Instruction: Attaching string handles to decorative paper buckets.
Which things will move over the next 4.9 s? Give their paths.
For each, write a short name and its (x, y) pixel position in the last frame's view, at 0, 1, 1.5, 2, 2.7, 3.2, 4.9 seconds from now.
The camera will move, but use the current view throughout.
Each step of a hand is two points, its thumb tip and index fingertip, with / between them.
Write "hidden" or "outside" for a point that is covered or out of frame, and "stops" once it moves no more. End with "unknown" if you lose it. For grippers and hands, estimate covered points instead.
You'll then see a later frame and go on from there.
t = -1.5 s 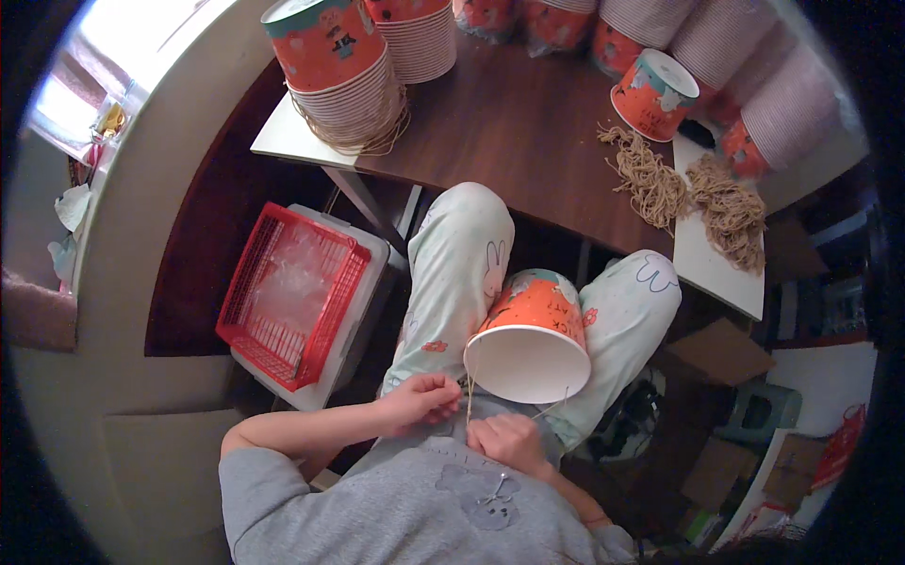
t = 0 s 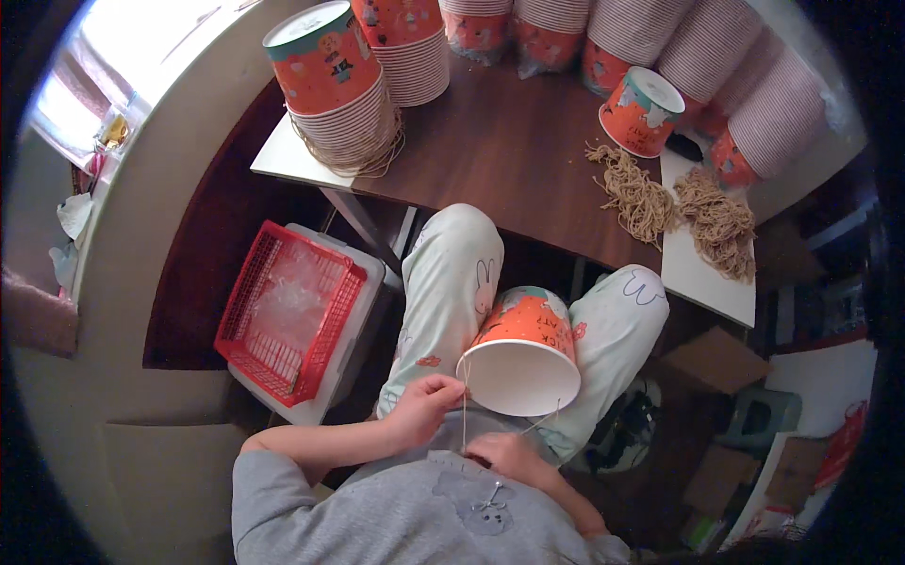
orange paper bucket: (520, 355) (519, 354) (518, 352) (505, 367) outside (317, 42) (322, 56)
orange paper bucket: (641, 112) (641, 112) (641, 112) (641, 112) (641, 112) (641, 112) (523, 167)
twine string: (464, 417) (444, 418) (479, 413) (516, 372) (351, 56) (360, 155) hidden
left hand: (457, 385)/(462, 387) (455, 360)/(458, 370) (447, 353)/(440, 356) (487, 319)/(487, 306) (272, 33)/(268, 36) (287, 103)/(281, 96) (448, 170)/(458, 130)
right hand: (467, 463)/(469, 456) (440, 476)/(445, 468) (503, 474)/(506, 468) (539, 396)/(539, 399) (359, 94)/(358, 89) (384, 156)/(373, 134) (584, 119)/(579, 124)

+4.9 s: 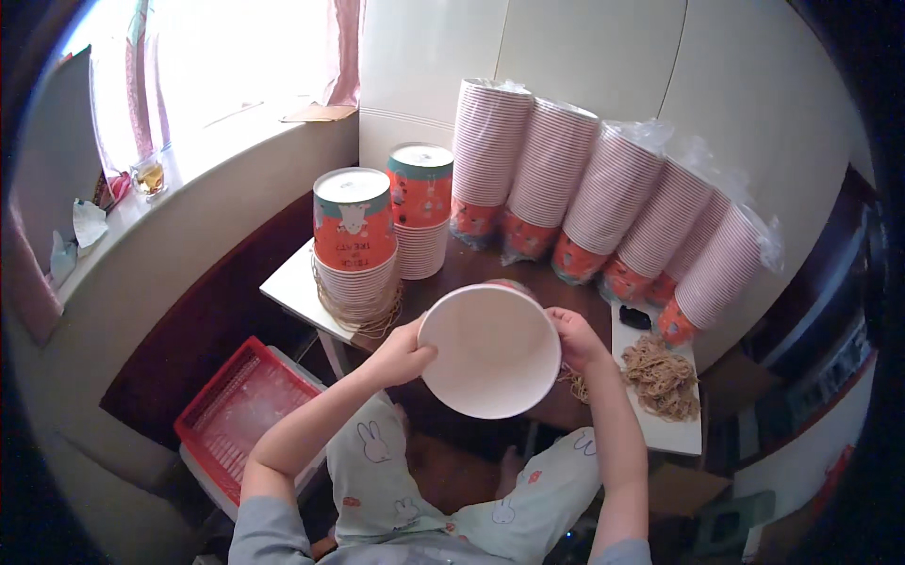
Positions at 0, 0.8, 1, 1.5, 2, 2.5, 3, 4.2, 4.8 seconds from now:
orange paper bucket: (489, 349) (483, 384) (481, 386) (477, 389) (483, 351) (487, 333) stops
orange paper bucket: (420, 185) (410, 186) (416, 178) (494, 139) (508, 223) (501, 219) (524, 227) (555, 276) (538, 260)
orange paper bucket: hidden hidden hidden (475, 187) (494, 263) (471, 250) (490, 251) (487, 257) (483, 245)
left hand: (434, 349)/(444, 317) (443, 380)/(455, 341) (442, 384)/(454, 344) (440, 390)/(451, 350) (445, 346)/(446, 338) (454, 240)/(470, 242) (483, 242)/(484, 249) (460, 287)/(464, 285) (432, 186)/(432, 176)
right hand: (542, 311)/(538, 314) (426, 182)/(427, 173) (437, 165)/(437, 158) (535, 126)/(536, 117) (536, 208)/(537, 204) (540, 209)/(543, 206) (558, 219)/(562, 218) (572, 288)/(574, 286) (507, 256)/(513, 242)

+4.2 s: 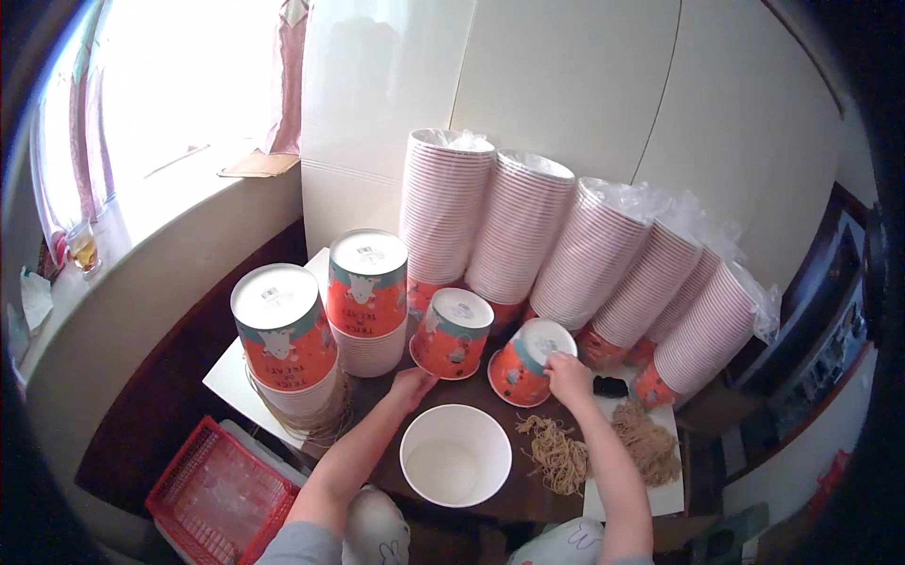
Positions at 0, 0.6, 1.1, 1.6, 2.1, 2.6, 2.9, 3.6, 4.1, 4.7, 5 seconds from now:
orange paper bucket: (530, 363) (512, 362) (526, 372) stops
orange paper bucket: (452, 333) (449, 352) stops
orange paper bucket: (368, 282) (367, 283) (368, 259) (418, 185) (553, 279) (513, 291) (499, 306) stops
orange paper bucket: hidden hidden (371, 322) (434, 267) (558, 348) (582, 366) (566, 367) (564, 364) (565, 376) (569, 372) (607, 372)
orange paper bucket: hidden hidden hidden (371, 297) (371, 297) (371, 297) (371, 297) (367, 296) (367, 289) (397, 224) (588, 256)
left hand: (424, 367)/(429, 365) (384, 275)/(383, 262) (362, 246)/(368, 241) (425, 187)/(418, 178) (540, 274)/(535, 262) (501, 277)/(500, 272) (490, 296)/(490, 292) (362, 286)/(357, 282) (365, 276)/(355, 269) (370, 216)/(367, 216) (528, 256)/(534, 255)
right hand: (548, 371)/(551, 369) (475, 349)/(482, 331) (392, 320)/(387, 320) (450, 252)/(446, 241) (588, 325)/(577, 325) (607, 383)/(600, 375) (586, 392)/(584, 387) (575, 400)/(573, 399) (562, 412)/(561, 400) (586, 382)/(595, 380) (578, 347)/(569, 331)

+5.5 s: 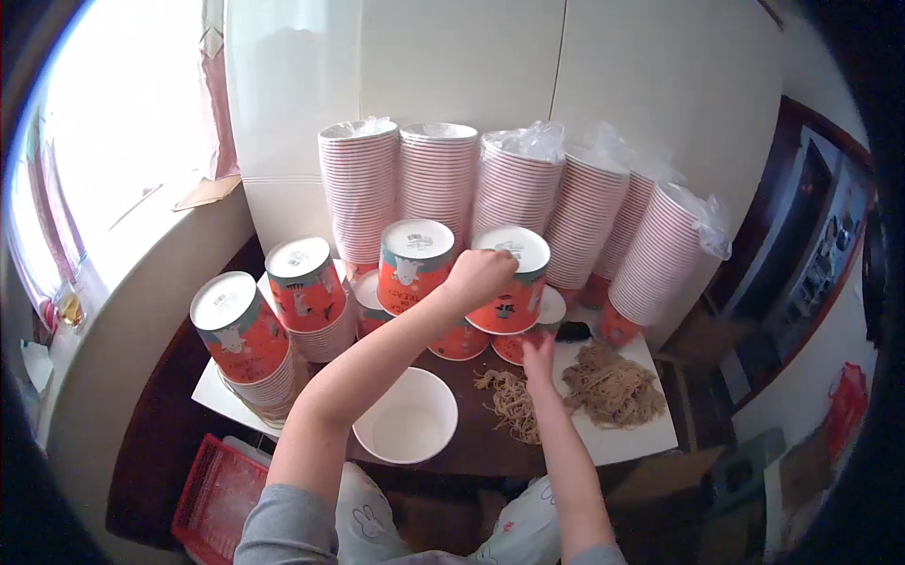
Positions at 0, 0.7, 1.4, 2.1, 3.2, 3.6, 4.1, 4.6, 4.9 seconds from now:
orange paper bucket: (533, 332) (530, 334) (506, 355) stops
orange paper bucket: (305, 284) (305, 284) (299, 291) (255, 220) (359, 158) (357, 227) (303, 284) (315, 340) (349, 362)
orange paper bucket: hidden hidden hidden (302, 280) (424, 230) (424, 289) (449, 289) (506, 365) (473, 381)
orange paper bucket: hidden hidden hidden (306, 306) (462, 216) stops
left hand: (505, 276)/(505, 271) (496, 280)/(497, 275) (312, 276)/(308, 276) (262, 211)/(268, 205) (340, 180)/(331, 158) (334, 242)/(325, 222) (278, 315)/(260, 306) (328, 387)/(326, 383) (343, 381)/(346, 375)
right hand: (531, 337)/(538, 325) (535, 338)/(542, 323) (401, 349)/(403, 341) (339, 271)/(335, 266) (482, 239)/(476, 223) (442, 272)/(429, 263) (480, 328)/(470, 315) (552, 401)/(550, 385) (520, 404)/(515, 394)

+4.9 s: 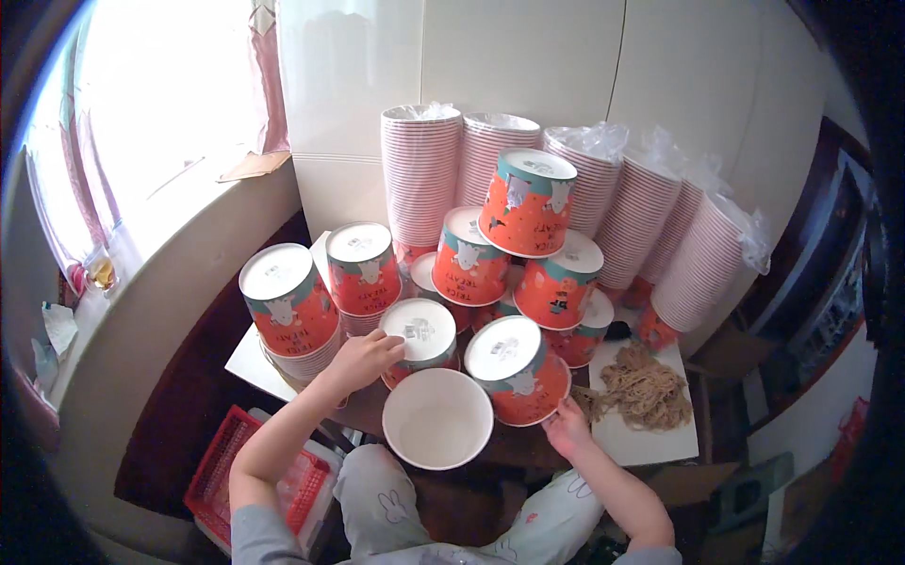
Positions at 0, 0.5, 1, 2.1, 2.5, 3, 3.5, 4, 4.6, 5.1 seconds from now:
orange paper bucket: (419, 339) (389, 358) stops
orange paper bucket: (518, 370) (496, 363) (497, 367) (501, 360) (505, 359) (498, 365) stops
orange paper bucket: (363, 268) (364, 272) (363, 265) (447, 316) (447, 328) stops
orange paper bucket: hidden hidden hidden (362, 274) (366, 274) (356, 261) (355, 183) (546, 217) (583, 185) (452, 220)
orange paper bucket: hidden hidden hidden hidden hidden hidden (362, 245) (600, 340) (653, 303) (645, 295)
left hand: (392, 360)/(395, 354) (373, 263)/(366, 249) (353, 250)/(354, 248) (446, 330)/(444, 316) (364, 277)/(362, 269) (356, 258)/(355, 249) (348, 173)/(344, 166) (497, 256)/(490, 245) (493, 200)/(484, 187) (433, 205)/(427, 196)
right hand: (559, 397)/(555, 387) (521, 398)/(512, 399) (533, 393)/(532, 383) (497, 382)/(497, 368) (496, 382)/(506, 355) (496, 380)/(504, 353) (494, 378)/(503, 353) (614, 304)/(609, 271) (675, 342)/(671, 322) (661, 343)/(657, 325)

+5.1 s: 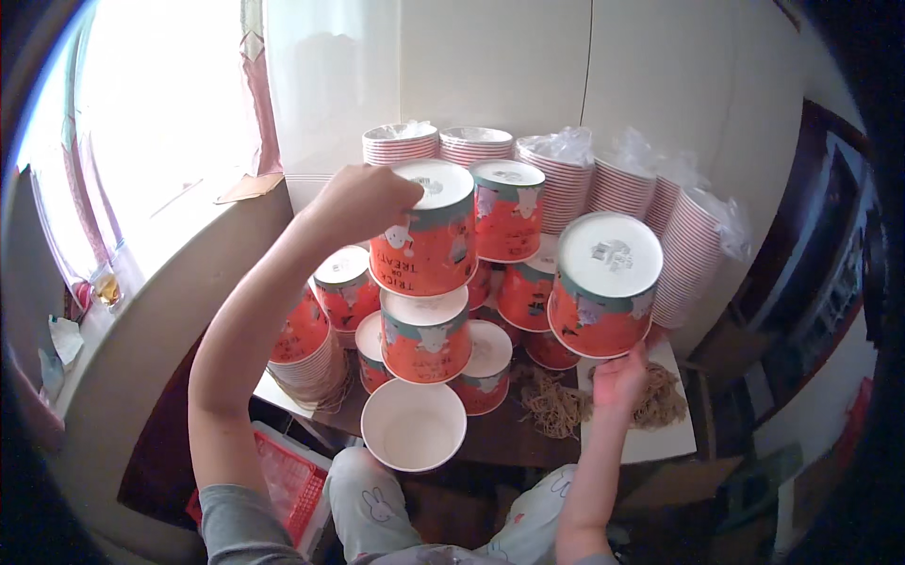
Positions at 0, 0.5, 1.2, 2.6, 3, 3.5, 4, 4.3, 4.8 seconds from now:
orange paper bucket: (413, 424) (413, 424) (413, 424) (448, 520) (460, 520) (467, 518) (462, 519) (460, 533) (467, 519)
orange paper bucket: (423, 229) (428, 240) (421, 247) stops
orange paper bucket: (604, 285) (593, 285) (465, 147) (450, 190) (450, 190) (450, 190) (450, 190) (450, 190) hidden
twine string: hidden hidden hidden (547, 386) (603, 319) (739, 180) (604, 415) (487, 512) (513, 504)
small bundle of twine strings: (556, 404) (556, 404) (556, 404) (556, 404) (551, 412) (565, 433) stops
left hand: (401, 215)/(396, 208) (422, 229)/(422, 200) (385, 296)/(375, 284) (423, 547)/(434, 536) (437, 553)/(451, 540) (439, 545)/(427, 505) (435, 535)/(429, 519) (440, 532)/(437, 515) (446, 541)/(437, 525)
right hand: (641, 337)/(636, 320) (630, 337)/(624, 318) (524, 183)/(514, 174) (529, 412)/(529, 407) (616, 298)/(616, 298) (739, 146)/(724, 144) (616, 371)/(612, 367) (487, 516)/(479, 514) (473, 553)/(472, 547)

